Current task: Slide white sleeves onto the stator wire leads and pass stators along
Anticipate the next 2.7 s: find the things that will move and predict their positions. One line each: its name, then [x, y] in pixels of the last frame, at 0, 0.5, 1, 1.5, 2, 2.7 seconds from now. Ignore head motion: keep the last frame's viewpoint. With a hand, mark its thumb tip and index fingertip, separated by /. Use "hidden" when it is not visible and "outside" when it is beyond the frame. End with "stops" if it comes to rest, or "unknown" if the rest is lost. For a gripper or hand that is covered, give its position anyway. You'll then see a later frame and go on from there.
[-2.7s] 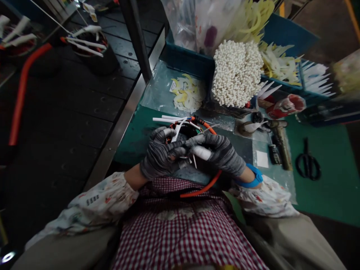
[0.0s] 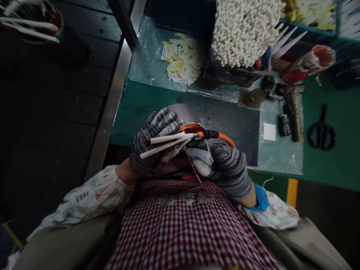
stator with orange cable and white sleeves: [182, 141] [189, 136] [212, 121] [216, 117] [215, 114] [201, 119]
small white glue bottle: [201, 156] [215, 152] [230, 138] [233, 125] [265, 122] [271, 92]
left hand: [177, 148]/[185, 125] [186, 139]/[192, 117] [222, 110]/[213, 108] [232, 97]/[216, 96] [238, 93]/[216, 95] [200, 129]/[198, 95]
right hand: [193, 157]/[192, 148] [205, 152]/[208, 149] [218, 138]/[223, 140] [225, 124]/[228, 120] [262, 120]/[255, 116] [270, 110]/[268, 99]

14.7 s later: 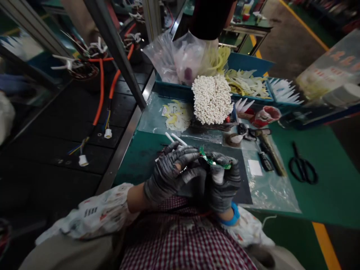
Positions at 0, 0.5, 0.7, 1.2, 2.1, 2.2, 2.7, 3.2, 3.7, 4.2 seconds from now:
stator with orange cable and white sleeves: [179, 161] [172, 162] [173, 162] [174, 163] [174, 163] [175, 163] [173, 161] [181, 177] [186, 180] [188, 182]
left hand: [196, 171]/[201, 157] [167, 117]/[165, 113] [175, 115]/[167, 114] [167, 110]/[164, 109] [173, 186]/[180, 172] [170, 181]/[180, 172] [146, 163]/[147, 145] unknown
right hand: [214, 164]/[219, 163] [182, 175]/[182, 169] [186, 172]/[186, 168] [185, 173]/[184, 169] [214, 156]/[204, 157] [209, 162]/[201, 157] [167, 176]/[165, 166] [177, 191]/[171, 189] [195, 184]/[195, 169] [193, 184]/[201, 158]

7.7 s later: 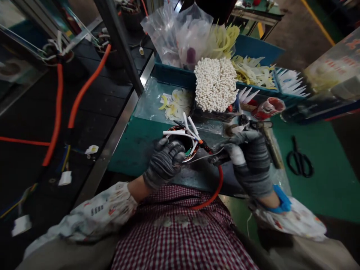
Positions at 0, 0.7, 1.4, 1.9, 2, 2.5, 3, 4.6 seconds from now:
left hand: [183, 155]/[185, 153] [190, 159]/[187, 155] [190, 161]/[185, 158] [188, 160]/[189, 154] [188, 159]/[188, 154] [174, 154]/[183, 152] [162, 158]/[172, 157] [178, 161]/[175, 155]
right hand: [231, 142]/[236, 144] [189, 152]/[187, 148] [193, 151]/[189, 149] [193, 170]/[191, 169] [189, 174]/[185, 174] [188, 142]/[190, 129] [192, 130]/[193, 117] [195, 182]/[187, 174]

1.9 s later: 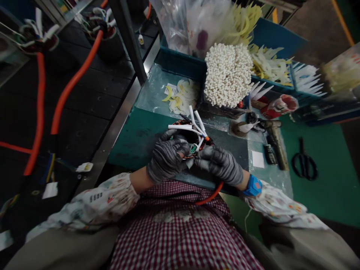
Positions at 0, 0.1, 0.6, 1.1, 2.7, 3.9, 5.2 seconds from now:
stator with orange cable and white sleeves: [186, 142] [187, 143] [184, 141] [183, 146] [181, 142] [178, 143] [178, 142]
left hand: [192, 157]/[193, 150] [192, 156]/[192, 151] [177, 150]/[187, 148] [165, 154]/[176, 154] [180, 157]/[179, 152] [183, 158]/[180, 155] [174, 135]/[173, 119]
right hand: [198, 168]/[195, 167] [193, 172]/[189, 172] [192, 138]/[195, 125] [198, 126]/[200, 111] [200, 181]/[191, 172] [189, 151]/[186, 152] unknown

